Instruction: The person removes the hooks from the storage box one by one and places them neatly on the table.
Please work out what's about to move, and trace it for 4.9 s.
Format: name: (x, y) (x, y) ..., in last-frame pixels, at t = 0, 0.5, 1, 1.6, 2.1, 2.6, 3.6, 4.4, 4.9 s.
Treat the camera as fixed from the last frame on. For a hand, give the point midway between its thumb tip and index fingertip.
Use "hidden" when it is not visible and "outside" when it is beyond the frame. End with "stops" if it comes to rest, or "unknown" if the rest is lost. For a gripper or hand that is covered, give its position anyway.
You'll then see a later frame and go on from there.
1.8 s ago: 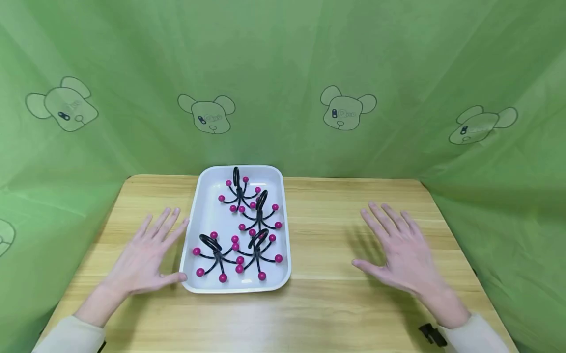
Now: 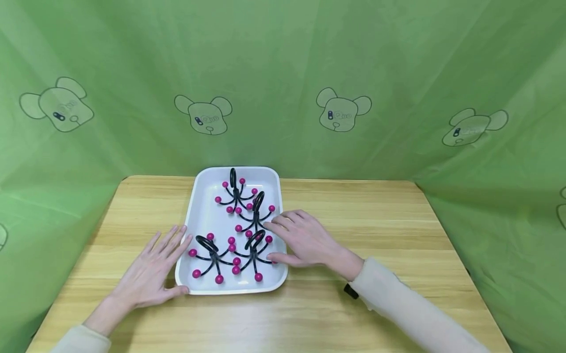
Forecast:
black six-arm hook with pink ball tips: (254, 254) (254, 254) (253, 253) (255, 254) (256, 254) (268, 246) (305, 222) (310, 206) (308, 203)
right hand: (280, 239) (269, 236) (270, 238) (271, 240) (274, 239) (287, 228) (326, 203) (330, 189) (327, 186)

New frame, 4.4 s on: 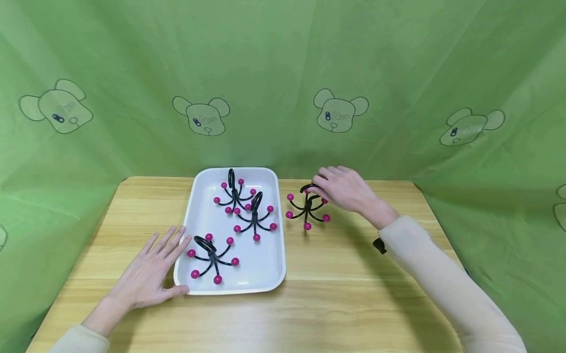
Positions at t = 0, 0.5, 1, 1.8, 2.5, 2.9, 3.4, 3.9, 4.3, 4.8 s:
right hand: (327, 190) (325, 186) (323, 182) (321, 179) (309, 185) (294, 193) (277, 199) (269, 199) stops

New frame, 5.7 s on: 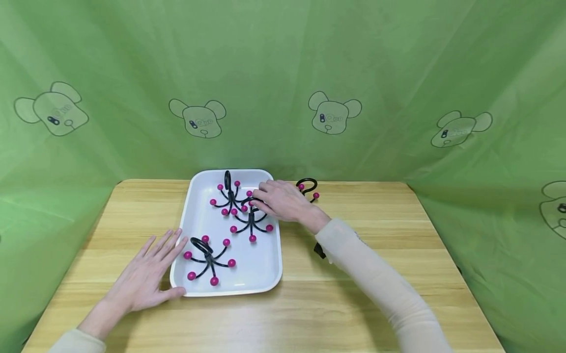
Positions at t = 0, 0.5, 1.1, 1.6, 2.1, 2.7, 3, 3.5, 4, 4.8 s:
black six-arm hook with pink ball tips: (252, 218) (253, 216) (258, 212) (273, 215) (291, 214) (312, 216) (322, 216) (335, 214) (342, 212) (346, 205)
right hand: (269, 202) (268, 200) (277, 196) (294, 198) (314, 196) (338, 199) (347, 199) (360, 199) (366, 195) (369, 189)

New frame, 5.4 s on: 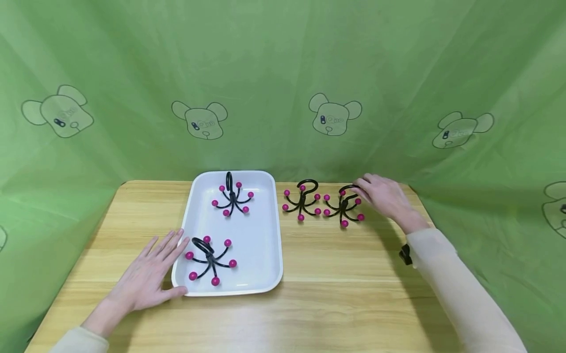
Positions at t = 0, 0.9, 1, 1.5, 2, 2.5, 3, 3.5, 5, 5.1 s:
right hand: (365, 188) (363, 184) (360, 183) (345, 184) (312, 197) (277, 214) (251, 231) (230, 239) (217, 247) (217, 247)

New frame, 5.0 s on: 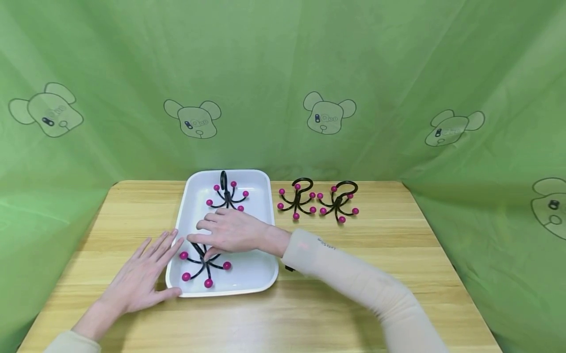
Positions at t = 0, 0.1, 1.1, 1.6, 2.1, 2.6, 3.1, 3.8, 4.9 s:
black six-arm hook with pink ball tips: (204, 260) (204, 260) (204, 257) (207, 254) (210, 250) (219, 243) (234, 234) (262, 226) (300, 235)
right hand: (212, 247) (212, 247) (216, 238) (217, 240) (221, 238) (232, 229) (249, 218) (282, 207) (319, 217)

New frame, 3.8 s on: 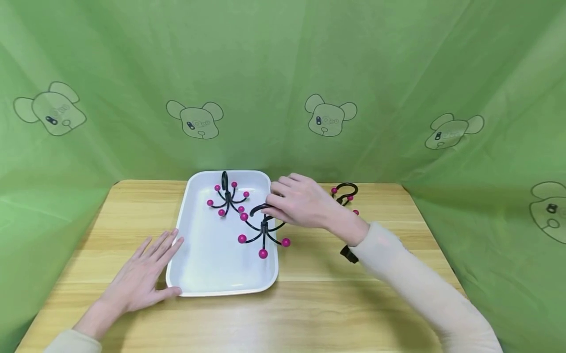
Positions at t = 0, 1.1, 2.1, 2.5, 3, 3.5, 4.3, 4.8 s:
black six-arm hook with pink ball tips: (264, 227) (300, 235) (301, 245) stops
right hand: (283, 207) (320, 218) (319, 228) (319, 228) (321, 226) (319, 225) (296, 211) (275, 200)

